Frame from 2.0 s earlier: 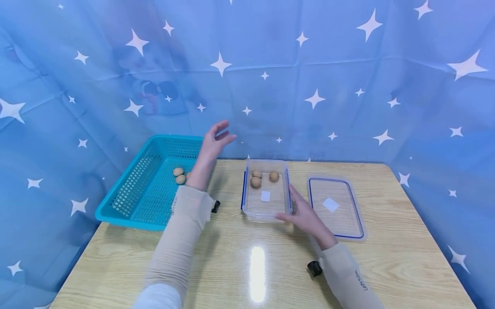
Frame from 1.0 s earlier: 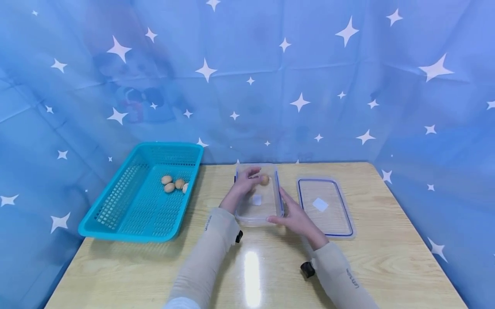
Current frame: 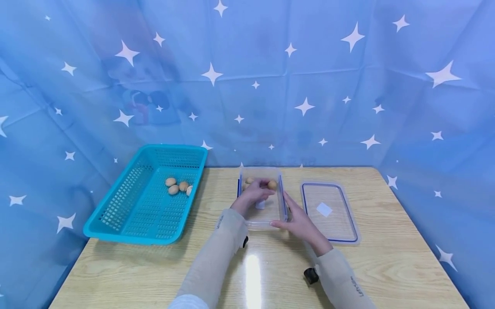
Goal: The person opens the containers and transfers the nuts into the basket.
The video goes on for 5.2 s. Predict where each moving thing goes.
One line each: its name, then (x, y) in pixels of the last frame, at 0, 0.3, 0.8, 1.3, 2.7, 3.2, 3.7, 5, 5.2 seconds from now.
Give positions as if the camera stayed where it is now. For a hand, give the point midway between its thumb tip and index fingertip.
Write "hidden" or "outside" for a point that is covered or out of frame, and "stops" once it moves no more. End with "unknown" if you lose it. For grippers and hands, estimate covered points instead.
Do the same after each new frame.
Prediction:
light brown walnut: (272, 185) (273, 186) (274, 192) (274, 192) (269, 170) (241, 137) (189, 132) (162, 181) (163, 184)
left hand: (278, 186) (279, 187) (281, 191) (281, 191) (272, 165) (244, 134) (191, 127) (167, 178) (169, 181)

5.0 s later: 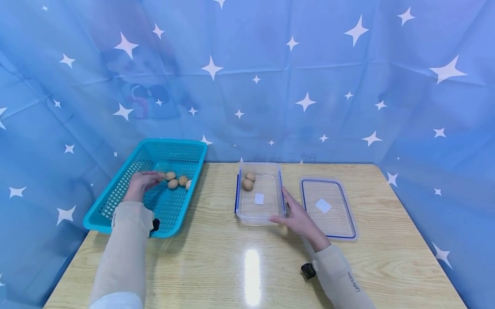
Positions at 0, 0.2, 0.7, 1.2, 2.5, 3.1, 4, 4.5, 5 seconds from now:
left hand: (167, 173) (169, 176) (165, 177) (168, 169) (190, 127) (209, 132) (235, 153) (246, 162) (257, 170)

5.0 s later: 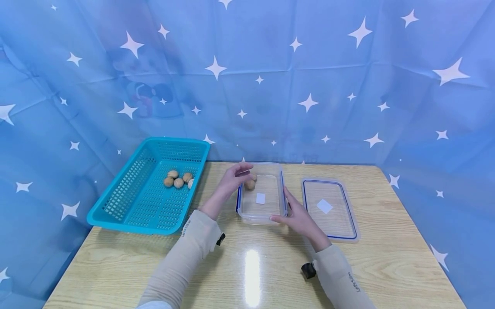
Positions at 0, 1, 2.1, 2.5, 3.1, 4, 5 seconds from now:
light brown walnut: (250, 185) hidden (273, 200) (275, 199) (275, 194) (262, 165) (202, 140)
left hand: (260, 170) (270, 181) (281, 199) (281, 200) (281, 194) (267, 165) (206, 140)

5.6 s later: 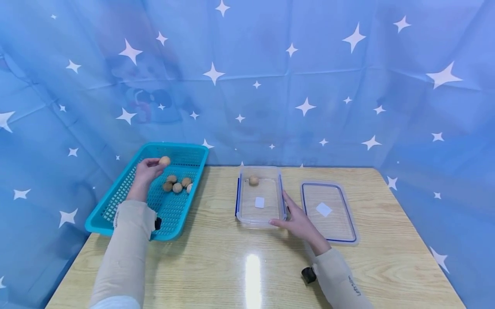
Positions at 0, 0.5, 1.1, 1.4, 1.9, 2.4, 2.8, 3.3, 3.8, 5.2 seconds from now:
light brown walnut: (165, 161) (159, 180) (163, 184) stops
left hand: (168, 161) (162, 180) (165, 184) (169, 179) (174, 167) (183, 151) (192, 140) (206, 138) (218, 141) (256, 171)

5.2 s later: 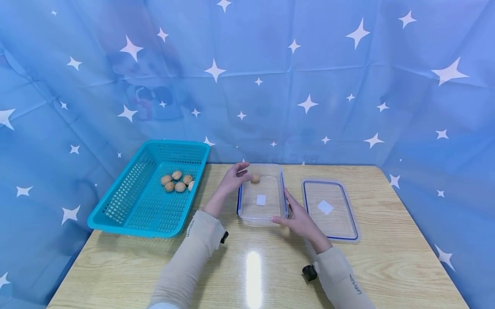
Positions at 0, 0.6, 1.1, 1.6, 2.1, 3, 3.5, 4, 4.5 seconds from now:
light brown walnut: (255, 179) (255, 179) (264, 180) (273, 187) (275, 189) (263, 157) (220, 130) (181, 143) (161, 164)
left hand: (257, 168) (267, 173) (273, 179) (281, 187) (283, 189) (269, 157) (227, 131) (187, 141) (166, 162)

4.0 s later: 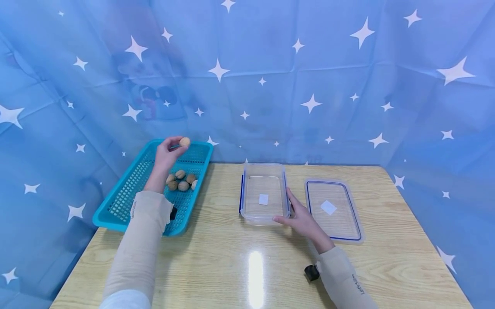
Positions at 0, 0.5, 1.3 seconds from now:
light brown walnut: (185, 142) (164, 163) hidden
left hand: (190, 141) (169, 162) unknown

